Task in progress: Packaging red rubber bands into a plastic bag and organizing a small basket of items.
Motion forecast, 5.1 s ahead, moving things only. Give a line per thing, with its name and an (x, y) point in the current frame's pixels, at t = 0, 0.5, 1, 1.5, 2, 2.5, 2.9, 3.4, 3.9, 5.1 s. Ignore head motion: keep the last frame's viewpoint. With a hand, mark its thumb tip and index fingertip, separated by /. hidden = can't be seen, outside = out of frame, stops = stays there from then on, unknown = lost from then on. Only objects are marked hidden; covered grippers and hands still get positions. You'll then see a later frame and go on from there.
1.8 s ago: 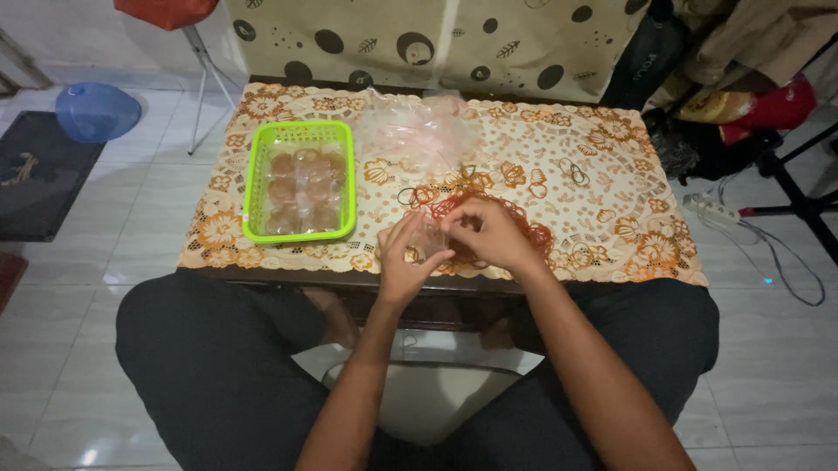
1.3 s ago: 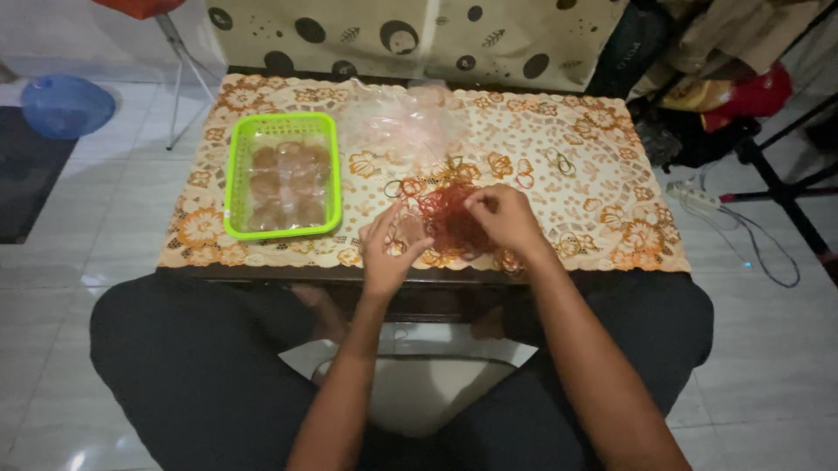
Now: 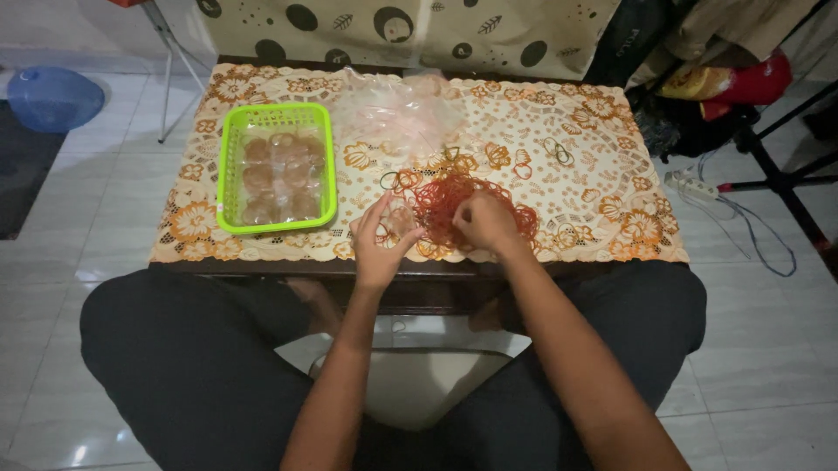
small clear plastic bag: (397, 222) (401, 221) (408, 226) (416, 230) (412, 224) (412, 225) (415, 225) (414, 225) (397, 218) (403, 222)
yellowish rubber band: hidden (451, 206) (441, 224) (436, 227) (428, 215) (427, 215) (427, 213) (422, 217) hidden hidden
left hand: (424, 233)/(390, 191) (429, 235)/(399, 196) (434, 242)/(413, 199) (441, 248)/(426, 204) (438, 240)/(407, 198) (439, 239)/(408, 198) (439, 239)/(412, 199) (437, 239)/(409, 198) (421, 230)/(385, 196) (429, 234)/(402, 196)
right hand: (457, 222)/(458, 224) (460, 194)/(455, 193) (448, 219)/(441, 220) (440, 228)/(441, 228) (435, 205)/(433, 202) (435, 215)/(432, 207) (435, 210)/(432, 203) (432, 216)/(427, 206) (445, 242)/(444, 237) (451, 199)/(446, 196)

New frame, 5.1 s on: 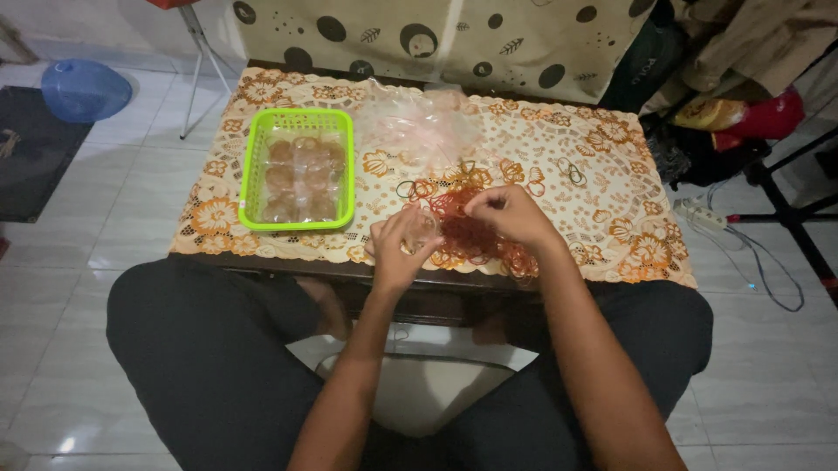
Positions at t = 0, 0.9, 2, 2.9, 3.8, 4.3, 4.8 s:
red rubber band: (460, 218) (443, 236) hidden hidden hidden hidden hidden
red rubber band: hidden hidden hidden (458, 227) (442, 241) hidden hidden
left hand: (443, 243)/(419, 205) (455, 253)/(435, 211) (433, 238)/(402, 205) (440, 240)/(413, 204) (453, 255)/(437, 213) (438, 247)/(424, 211) (440, 240)/(409, 205)
right hand: (468, 211)/(464, 207) (450, 237)/(447, 233) (460, 256)/(462, 255) (467, 221)/(464, 218) (449, 237)/(447, 236) (441, 240)/(435, 236) (455, 252)/(460, 252)

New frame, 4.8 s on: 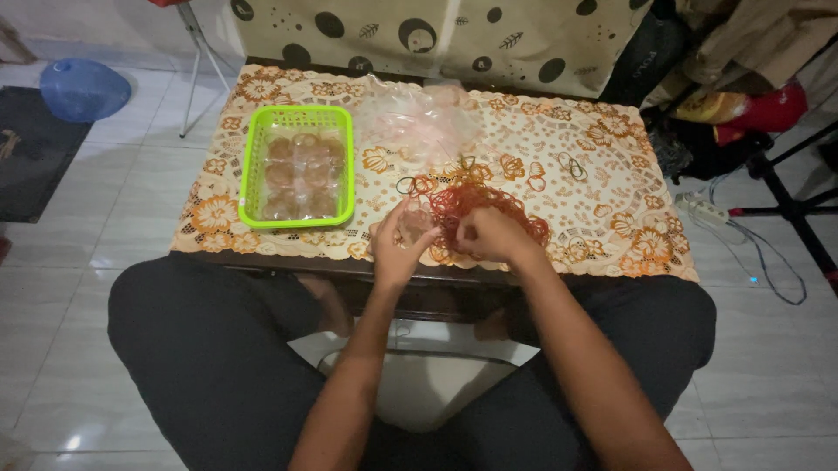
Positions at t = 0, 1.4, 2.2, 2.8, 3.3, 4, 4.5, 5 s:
small clear plastic bag: (414, 224) (419, 228) (433, 236) (412, 223) (395, 222) (407, 225) (413, 224) (419, 225)
left hand: (439, 235)/(409, 200) (443, 241)/(418, 207) (454, 254)/(440, 212) (438, 232)/(407, 203) (427, 220)/(393, 192) (435, 231)/(406, 196) (442, 232)/(412, 197) (442, 240)/(415, 203)
right hand: (455, 248)/(460, 247) (470, 221)/(463, 219) (458, 232)/(454, 230) (452, 207)/(451, 200) (480, 240)/(478, 239) (539, 248)/(545, 254) (541, 241)/(544, 246) (529, 213)/(530, 213)

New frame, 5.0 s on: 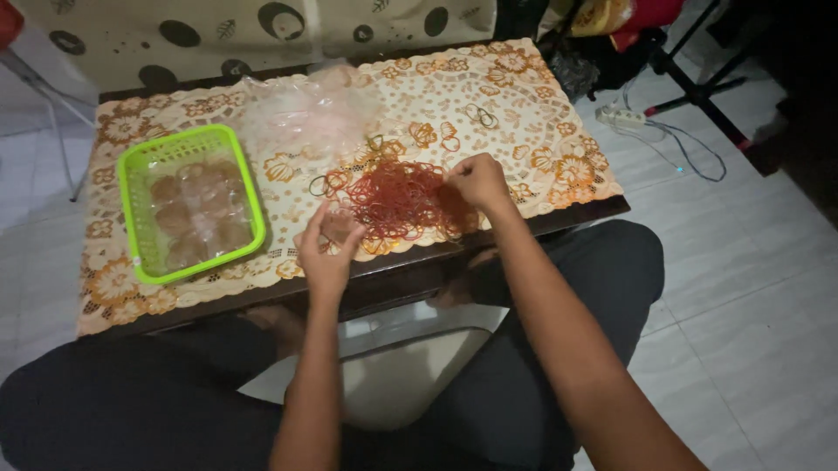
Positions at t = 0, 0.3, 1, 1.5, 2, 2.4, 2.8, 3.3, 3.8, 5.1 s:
small clear plastic bag: (337, 228) (343, 230) (343, 228) (343, 229) (342, 228) (344, 228) (341, 233) (345, 238) (339, 234) (319, 230)
red rubber band: (444, 184) (406, 194) (359, 215) (357, 211) (357, 216) (357, 219) hidden hidden hidden hidden
left hand: (365, 235)/(325, 206) (375, 235)/(333, 201) (374, 236)/(332, 202) (372, 235)/(331, 201) (372, 235)/(332, 200) (372, 236)/(332, 202) (363, 236)/(334, 203) (370, 240)/(346, 204) (361, 234)/(331, 206) (346, 230)/(309, 206)
right hand: (446, 180)/(447, 179) (414, 185)/(411, 179) (368, 211)/(364, 204) (367, 206)/(362, 199) (363, 211)/(362, 206) (360, 216)/(360, 209) (351, 237)/(343, 225) (345, 275)/(337, 250) (347, 247)/(333, 217) (363, 246)/(373, 240)

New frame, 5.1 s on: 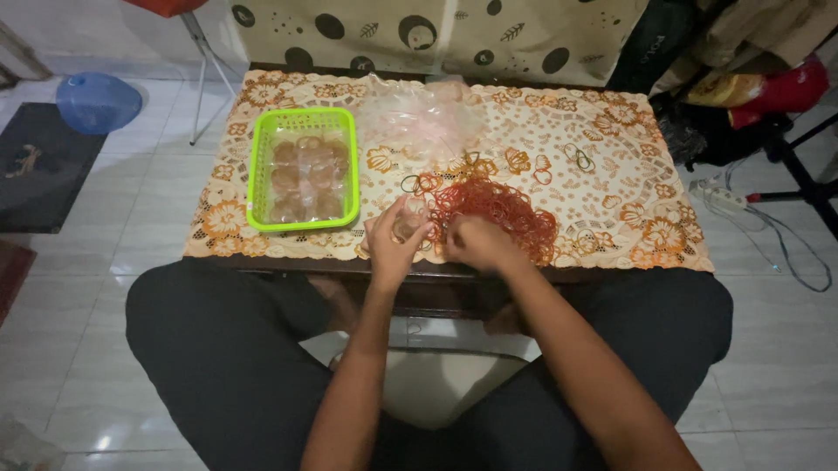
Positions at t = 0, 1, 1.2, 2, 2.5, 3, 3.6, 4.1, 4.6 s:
small clear plastic bag: (409, 221) (427, 227) (429, 227) (420, 223) (390, 219) (393, 218) (373, 218) stops
left hand: (433, 227)/(406, 198) (451, 242)/(427, 203) (451, 240)/(427, 202) (442, 231)/(413, 201) (417, 213)/(383, 191) (417, 212)/(392, 193) (392, 207)/(364, 187) (396, 212)/(368, 192) (397, 215)/(369, 194)
right hand: (442, 247)/(450, 245) (460, 211)/(458, 205) (458, 216)/(459, 211) (455, 205)/(449, 200) (499, 221)/(498, 224) (550, 240)/(550, 246) (439, 250)/(439, 245) (425, 246)/(421, 252) (429, 246)/(430, 242)

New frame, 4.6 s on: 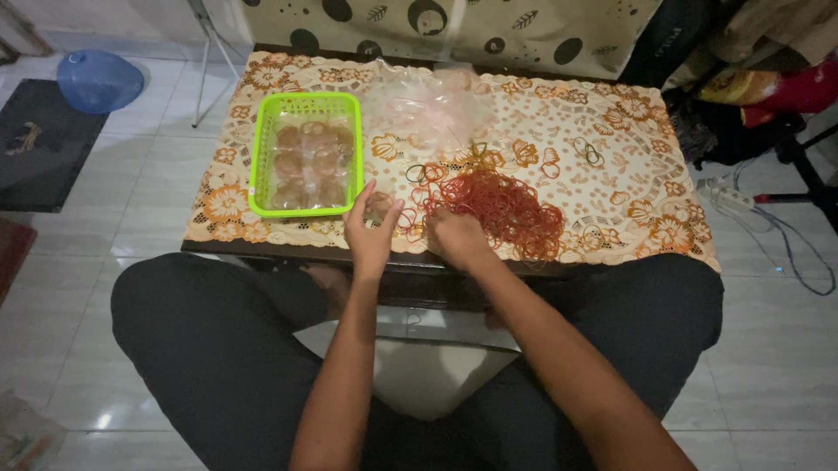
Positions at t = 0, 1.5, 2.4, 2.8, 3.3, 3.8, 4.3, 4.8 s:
small clear plastic bag: (378, 208) (426, 222) (423, 229) (424, 226) (426, 216) (419, 224) (426, 206) (430, 206)
left hand: (402, 205)/(374, 183) (446, 236)/(430, 196) (440, 234)/(440, 206) (436, 232)/(434, 212) (441, 229)/(424, 193) (433, 225)/(422, 191) (421, 195)/(417, 168) (424, 180)/(435, 172)
right hand: (433, 237)/(434, 233) (442, 222)/(447, 222) (410, 222)/(423, 237) (422, 204)/(435, 229) (428, 188)/(437, 213) (419, 225)/(422, 227) (443, 196)/(430, 192) (446, 191)/(437, 177)

